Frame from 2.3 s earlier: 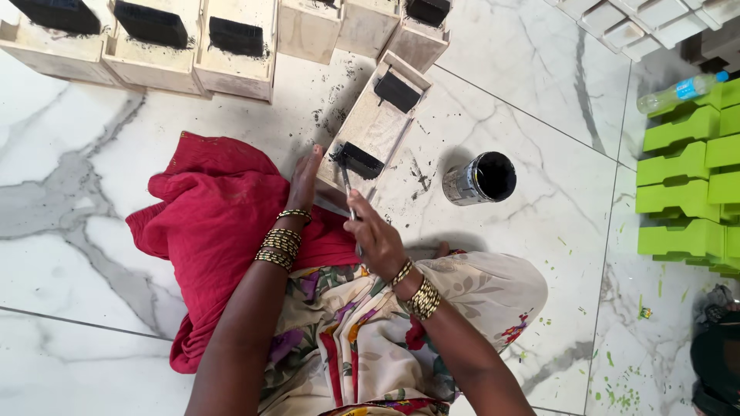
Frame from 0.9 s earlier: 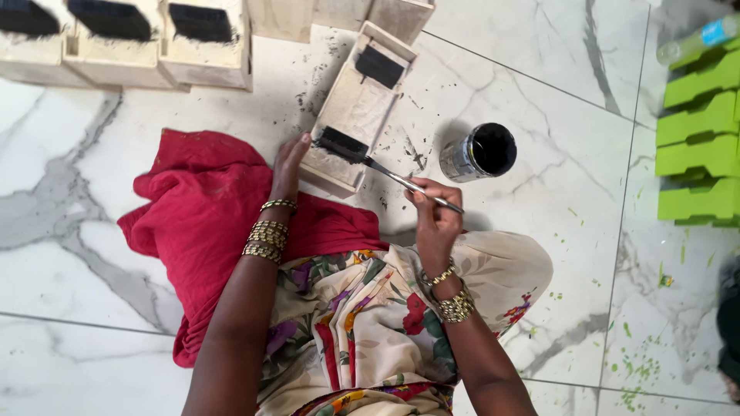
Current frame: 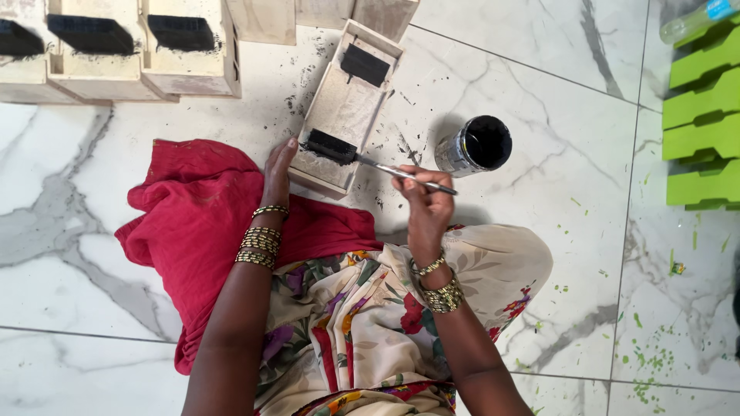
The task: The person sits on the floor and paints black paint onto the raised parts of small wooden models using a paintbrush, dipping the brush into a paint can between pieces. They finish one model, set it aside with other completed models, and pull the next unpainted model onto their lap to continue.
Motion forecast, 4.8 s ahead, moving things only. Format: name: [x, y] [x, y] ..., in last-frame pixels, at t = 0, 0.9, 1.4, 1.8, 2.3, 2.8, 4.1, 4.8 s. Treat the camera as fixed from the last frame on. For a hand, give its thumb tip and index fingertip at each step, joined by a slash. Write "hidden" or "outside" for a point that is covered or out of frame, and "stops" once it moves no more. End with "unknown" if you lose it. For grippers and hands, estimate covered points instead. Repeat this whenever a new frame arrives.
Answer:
thin paintbrush: [405, 174] [403, 180] [376, 201] [411, 187] [427, 169] [410, 184] [424, 133] [409, 153]
narrow wooden model with black wheels: [347, 110] [358, 111] [358, 110] [359, 111] [359, 112] [359, 113] [354, 130] [366, 155]
left hand: [289, 143]/[295, 136] [307, 144]/[311, 138] [307, 142]/[311, 139] [307, 143]/[310, 139] [306, 145]/[310, 140] [303, 143]/[311, 142] [281, 156]/[286, 150] [291, 137]/[293, 127]
right hand: [409, 178]/[418, 175] [407, 185]/[409, 187] [384, 213]/[376, 213] [415, 195]/[420, 195] [433, 176]/[444, 174] [414, 188]/[421, 188] [434, 138]/[450, 135] [413, 159]/[423, 159]

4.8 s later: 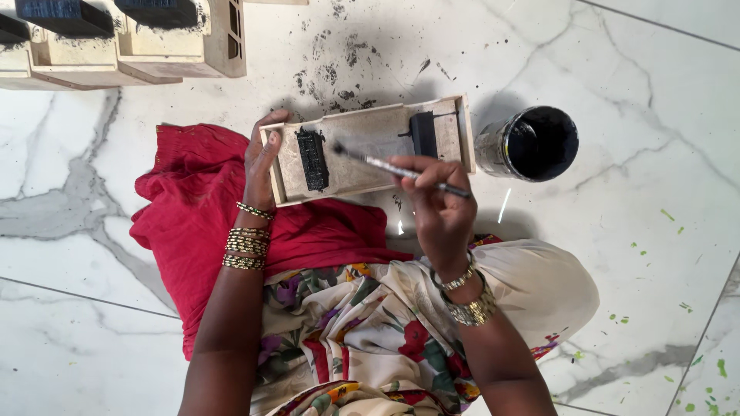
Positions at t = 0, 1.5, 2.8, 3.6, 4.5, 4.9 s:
thin paintbrush: [401, 171] [383, 155] [369, 224] [389, 200] [377, 162] [389, 168]
left hand: [273, 132]/[282, 114] [268, 134]/[285, 124] [270, 132]/[288, 122] [267, 134]/[285, 124] stops
right hand: [407, 179]/[419, 180] [396, 161]/[407, 159] [372, 230]/[381, 233] [392, 199]/[405, 197] [382, 161]/[394, 160] [393, 168]/[406, 165]

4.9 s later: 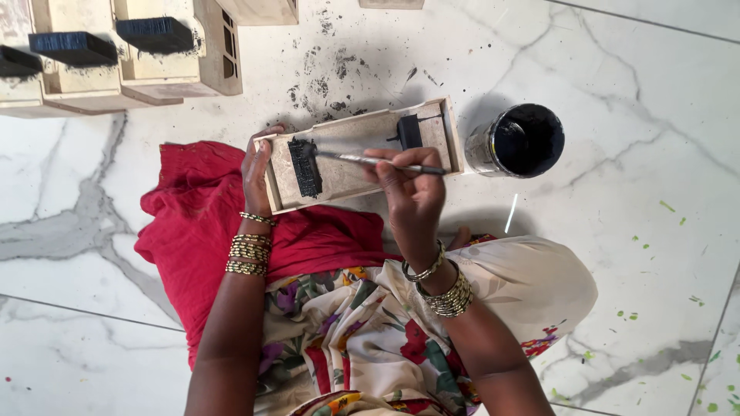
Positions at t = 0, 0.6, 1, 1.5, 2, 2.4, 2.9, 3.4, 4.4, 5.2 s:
thin paintbrush: [378, 162] [369, 153] [375, 183] [374, 153] [369, 173] [374, 183] [360, 162] [367, 189] [354, 171] [350, 196]
narrow wooden model with black wheels: [358, 155] [356, 156] [356, 156] [357, 155] [355, 155] [354, 155] [356, 156] [356, 156] [376, 141] [374, 143]
left hand: [262, 141]/[279, 133] [260, 141]/[277, 132] [259, 142]/[276, 132] [261, 142]/[277, 133] [258, 142]/[275, 132] [258, 145]/[276, 134] [256, 143]/[273, 133] [258, 142]/[274, 133] [283, 132]/[287, 111] [287, 130]/[289, 112]
right hand: [382, 162]/[394, 158] [376, 156]/[386, 153] [381, 176]/[390, 173] [382, 154]/[393, 151] [369, 173]/[380, 171] [377, 185]/[388, 184] [362, 162]/[370, 163] [366, 183]/[375, 184] [358, 171]/[368, 172] [348, 193]/[350, 201]

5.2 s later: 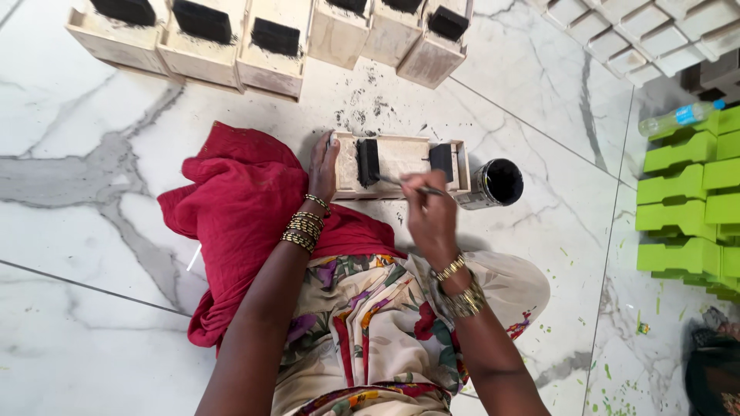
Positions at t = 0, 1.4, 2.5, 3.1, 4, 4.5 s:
thin paintbrush: [410, 186] [532, 142] [562, 152] [558, 155] [542, 153] [534, 154]
narrow wooden model with black wheels: [399, 165] [442, 104] [520, 90] [537, 59] [575, 16] [575, 16]
narrow wooden model with black wheels: [437, 37] [437, 37] [437, 37] [437, 37] outside outside
left hand: [335, 138]/[332, 127] [395, 188]/[344, 139] [460, 143]/[437, 110] [503, 92]/[464, 102] [463, 21]/[429, 4] [411, 50]/[395, 52]
right hand: [407, 184]/[410, 190] [546, 151]/[552, 153] [574, 162]/[577, 167] [574, 165]/[575, 172] [554, 161]/[557, 166] [546, 162]/[551, 167]

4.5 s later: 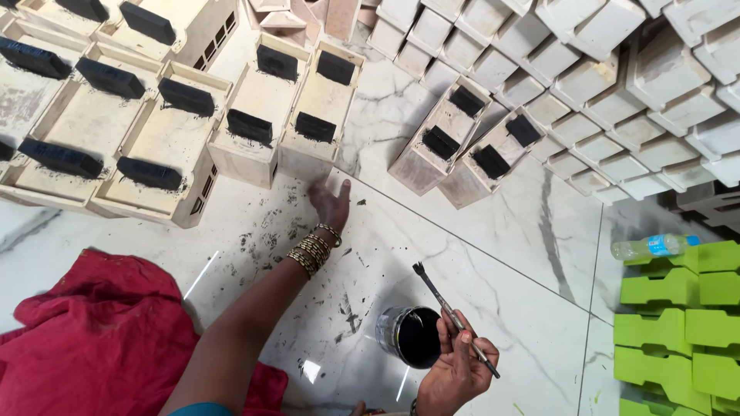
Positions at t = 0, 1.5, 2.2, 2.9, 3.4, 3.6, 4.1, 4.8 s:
thin paintbrush: [456, 320] [446, 315] [445, 316] [433, 304] [425, 338] [443, 347] [421, 310] [422, 325]
narrow wooden model with black wheels: [260, 107] [261, 103] [372, 106] [383, 99] stops
wooden bus model with black wheels: [168, 142] [168, 142] [168, 142] [168, 142] [168, 143] [178, 155] [277, 103] [338, 70]
left hand: [348, 177]/[335, 177] [262, 145]/[227, 174] [363, 136]/[314, 128] [223, 219]/[226, 225] [178, 185]/[152, 196] [196, 204]/[197, 212] [275, 142]/[240, 144] [257, 156]/[263, 155]
right hand: [468, 333]/[476, 340] [458, 328]/[465, 333] [457, 326]/[463, 330] [444, 319]/[455, 321] [441, 359]/[453, 361] [458, 368]/[470, 368] [432, 324]/[441, 326] [433, 336]/[441, 338]

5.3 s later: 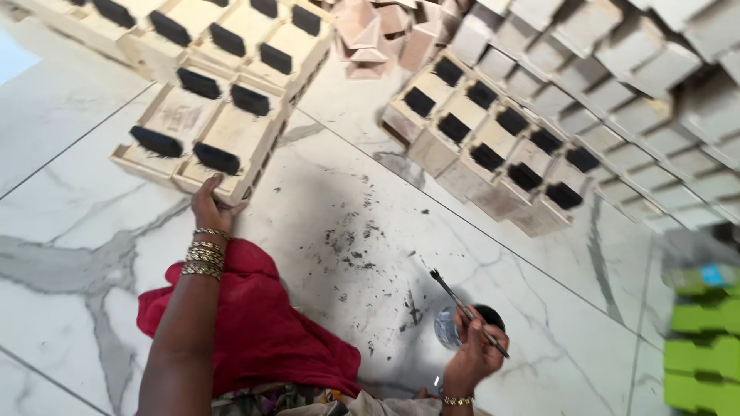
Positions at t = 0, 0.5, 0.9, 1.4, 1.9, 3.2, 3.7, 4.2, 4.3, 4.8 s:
thin paintbrush: [468, 313] [486, 327] [483, 343] [438, 301] [436, 333] [375, 301] [434, 334] [455, 328] [449, 316] [438, 328]
wide wooden bus model with black wheels: [235, 139] [313, 196] [363, 270] [361, 276] [358, 291] [353, 291] [354, 292] [349, 292] [348, 292] [338, 290]
left hand: [214, 175]/[220, 172] [267, 234]/[270, 233] [304, 271]/[309, 265] [301, 259]/[309, 251] [300, 268]/[307, 271] [290, 247]/[304, 248] [295, 255]/[301, 246] [289, 259]/[297, 254] [290, 259]/[298, 252] [274, 260]/[280, 258]
right hand: [478, 322]/[487, 324] [499, 342]/[507, 345] [492, 353]/[501, 355] [439, 302]/[443, 303] [434, 333]/[436, 338] [377, 303]/[377, 307] [429, 334]/[430, 337] [458, 333]/[463, 334] [455, 320]/[460, 322] [450, 335]/[455, 336]

